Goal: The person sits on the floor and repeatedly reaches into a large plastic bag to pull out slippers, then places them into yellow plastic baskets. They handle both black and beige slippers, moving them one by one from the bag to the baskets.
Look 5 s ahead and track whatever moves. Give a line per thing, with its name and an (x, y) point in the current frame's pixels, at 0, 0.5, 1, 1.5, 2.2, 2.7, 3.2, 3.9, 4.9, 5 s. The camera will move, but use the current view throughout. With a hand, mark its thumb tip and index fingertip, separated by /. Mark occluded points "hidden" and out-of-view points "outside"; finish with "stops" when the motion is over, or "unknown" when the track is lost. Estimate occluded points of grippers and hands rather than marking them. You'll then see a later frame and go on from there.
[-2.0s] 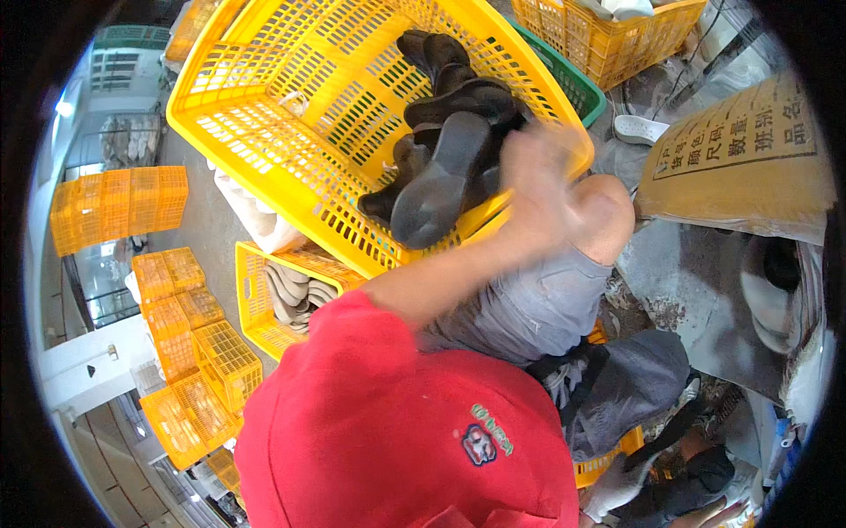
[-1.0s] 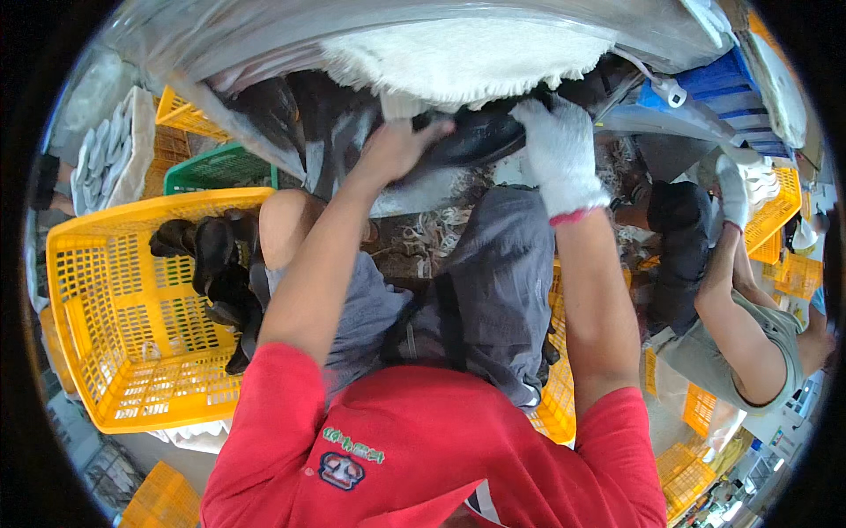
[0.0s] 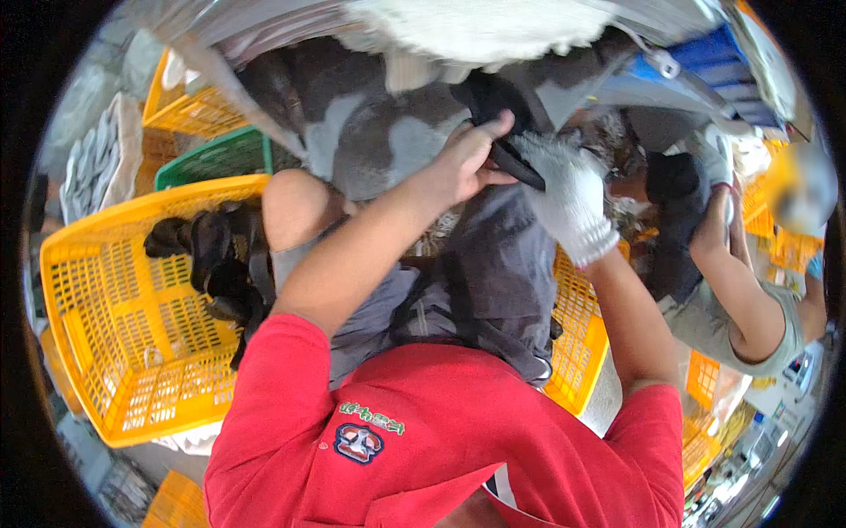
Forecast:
black slipper sole: (502, 125) (470, 174) (481, 174) (467, 143) hidden hidden hidden hidden hidden hidden
black slipper sole: hidden hidden hidden hidden (176, 313) (550, 188) (456, 122) (520, 122) (452, 129) (457, 142)
left hand: (496, 102)/(507, 115) (408, 105)/(452, 97) (415, 91)/(474, 97) (414, 88)/(464, 89) (172, 303)/(167, 287) (457, 177)/(452, 155) (447, 119)/(414, 105) (516, 102)/(503, 109) (408, 85)/(466, 85) (407, 86)/(466, 85)
right hand: (527, 188)/(518, 151) (424, 130)/(437, 115) (426, 224)/(461, 153) (437, 186)/(442, 151) (546, 245)/(552, 224) (567, 259)/(592, 233) (507, 82)/(506, 85) (523, 128)/(530, 94) (424, 201)/(435, 152) (426, 215)/(438, 160)

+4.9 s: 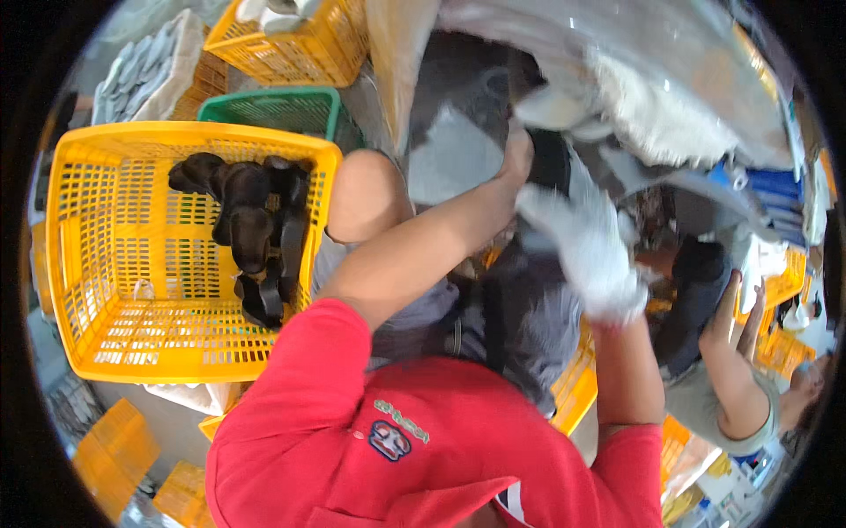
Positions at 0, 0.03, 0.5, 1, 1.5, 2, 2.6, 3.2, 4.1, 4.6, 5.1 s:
black slipper sole: (547, 172) (548, 185) (542, 195) (619, 264) hidden hidden hidden hidden hidden hidden hidden
black slipper sole: hidden hidden hidden (236, 243) (335, 291) (634, 227) (639, 178) (602, 184) (544, 169) (541, 188) (609, 254)
left hand: (510, 110)/(561, 129) (508, 110)/(561, 129) (493, 126)/(545, 142) (406, 178)/(395, 162) (433, 260)/(437, 235) (605, 152)/(613, 159) (590, 122)/(589, 124) (593, 162)/(581, 175) (531, 106)/(569, 125) (490, 136)/(540, 145) (401, 165)/(381, 145)
right hand: (519, 236)/(534, 190) (515, 249)/(535, 199) (522, 202)/(538, 184) (594, 314)/(619, 287) (552, 302)/(566, 260) (622, 249)/(651, 226) (640, 204)/(674, 183) (588, 245)/(599, 206) (517, 222)/(530, 175) (516, 203)/(539, 167) (598, 307)/(609, 285)

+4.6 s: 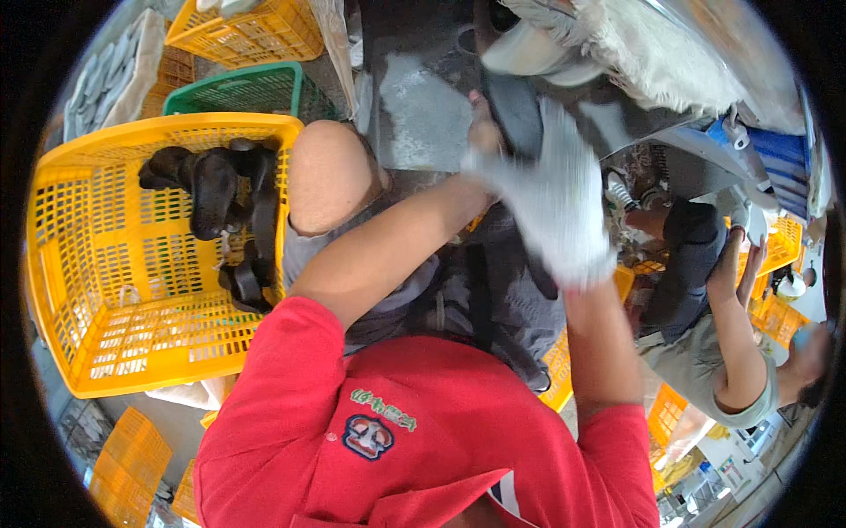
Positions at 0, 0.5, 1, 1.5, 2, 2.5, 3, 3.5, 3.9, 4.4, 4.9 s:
black slipper sole: (520, 145) (600, 216) hidden hidden hidden hidden hidden hidden hidden hidden hidden
black slipper sole: hidden hidden (367, 226) (625, 182) (607, 152) (579, 173) (516, 152) (519, 118) (528, 116) (525, 116) hidden
black slipper sole: (213, 193) (213, 193) (213, 193) (213, 193) (213, 193) (213, 193) (213, 193) (213, 193) (213, 193) (213, 193) (238, 189)
left hand: (462, 94)/(518, 101) (361, 131)/(339, 112) (334, 236)/(330, 223) (592, 112)/(593, 116) (581, 109)/(572, 113) (585, 120)/(568, 116) (483, 66)/(526, 95) (493, 35)/(554, 62) (477, 58)/(521, 69) (511, 88)/(530, 100) (231, 203)/(213, 203)
right hand: (491, 162)/(515, 121) (590, 273)/(601, 249) (555, 262)/(567, 229) (616, 217)/(640, 192) (607, 163)/(628, 141) (607, 128)/(621, 100) (511, 188)/(532, 159) (491, 165)/(490, 125) (501, 150)/(531, 117) (528, 203)/(532, 159) (590, 285)/(596, 267)

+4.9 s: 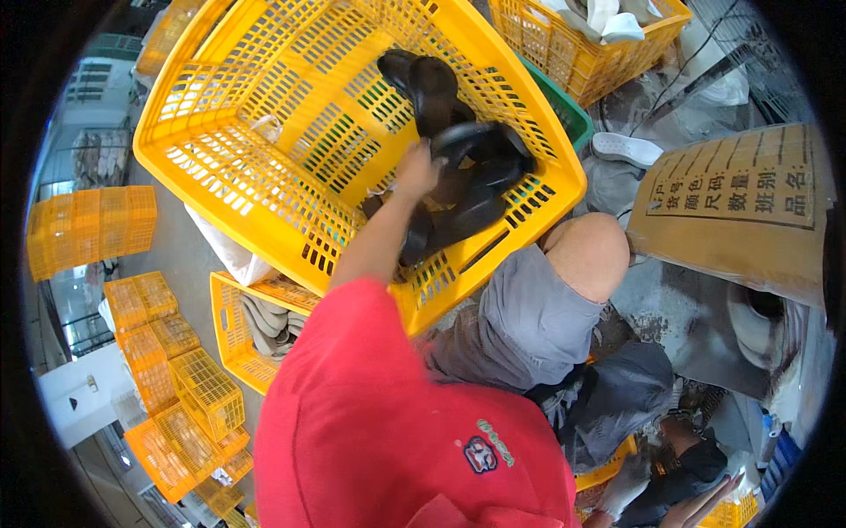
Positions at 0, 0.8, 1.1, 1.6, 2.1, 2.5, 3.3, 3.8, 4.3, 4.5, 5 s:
black slipper sole: (456, 156) (722, 385) (684, 351) (701, 337) (682, 358) (679, 359) (677, 357) (671, 368) (673, 352) (680, 413) hidden
black slipper sole: hidden hidden hidden hidden hidden hidden hidden hidden hidden (513, 167) (482, 158)
left hand: (442, 161)/(424, 143) (743, 323)/(732, 328) (697, 332)/(687, 315) (701, 321)/(681, 307) (707, 304)/(702, 333) (706, 292)/(710, 310) (694, 272)/(705, 289) (693, 314)/(690, 318) (666, 395)/(702, 336) (608, 386)/(619, 368) (478, 127)/(488, 109)
right hand: (627, 450)/(638, 441) (715, 413)/(731, 404) (739, 356)/(735, 350) (740, 357)/(743, 353) (662, 402)/(685, 385) (694, 337)/(701, 330) (696, 334)/(714, 321) (669, 407)/(670, 389) (654, 384)/(646, 374) (628, 457)/(635, 446) (635, 448)/(642, 439)

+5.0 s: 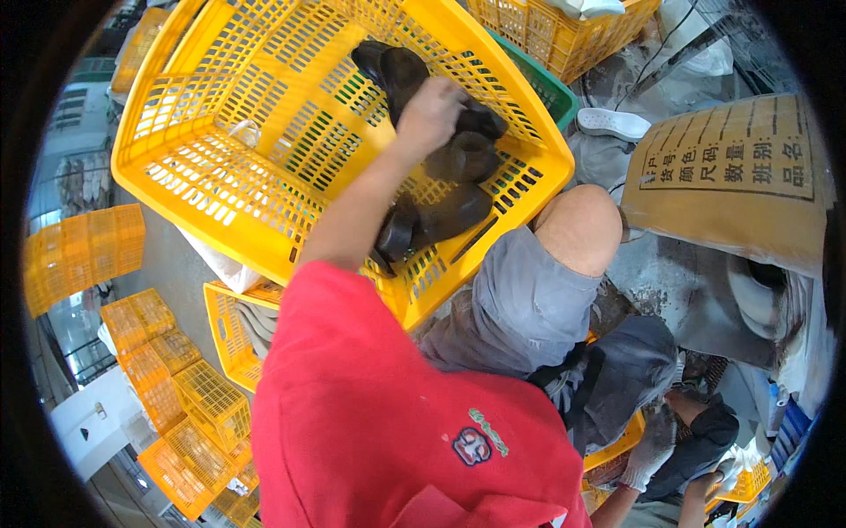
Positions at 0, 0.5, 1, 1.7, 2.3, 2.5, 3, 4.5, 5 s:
black slipper sole: (465, 143) (677, 390) (714, 307) (699, 340) (698, 328) (704, 325) (689, 345) hidden hidden
black slipper sole: (403, 79) (403, 79) (403, 79) (403, 79) (403, 79) (403, 79) (403, 79) (488, 195) (699, 390)
left hand: (459, 111)/(468, 92) (658, 365)/(661, 299) (708, 280)/(690, 261) (698, 317)/(681, 303) (703, 247)/(705, 281) (698, 255)/(708, 276) (700, 245)/(712, 286) (480, 224)/(468, 197) (720, 337)/(711, 333)
right hand: (642, 424)/(649, 414) (663, 440)/(678, 439) (735, 327)/(739, 319) (746, 327)/(748, 321) (680, 345)/(702, 333) (712, 311)/(713, 301) (664, 366)/(697, 345) (634, 388)/(657, 366) (667, 416)/(693, 412)

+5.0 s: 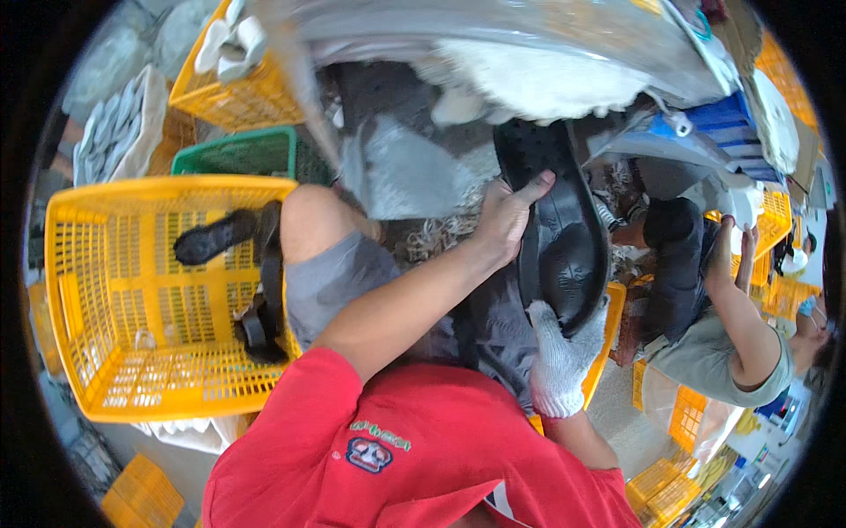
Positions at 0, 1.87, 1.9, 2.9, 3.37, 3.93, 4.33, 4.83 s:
black slipper sole: (558, 224) (498, 221) (498, 224) (493, 168) hidden hidden hidden hidden
black slipper sole: (272, 277) (272, 277) (272, 277) (272, 277) (276, 288) (482, 242) (506, 151) (530, 133)
left hand: (537, 161)/(541, 167) (456, 131)/(499, 144) (457, 128)/(499, 139) (455, 133)/(481, 141) (281, 263)/(260, 253) (421, 226)/(419, 208) (482, 130)/(457, 124) (508, 128)/(477, 136)
right hand: (545, 279)/(583, 246) (458, 196)/(465, 174) (458, 205)/(464, 178) (495, 231)/(495, 205) (592, 320)/(595, 304) (546, 283)/(551, 260) (532, 149)/(544, 132) (554, 138)/(571, 126)

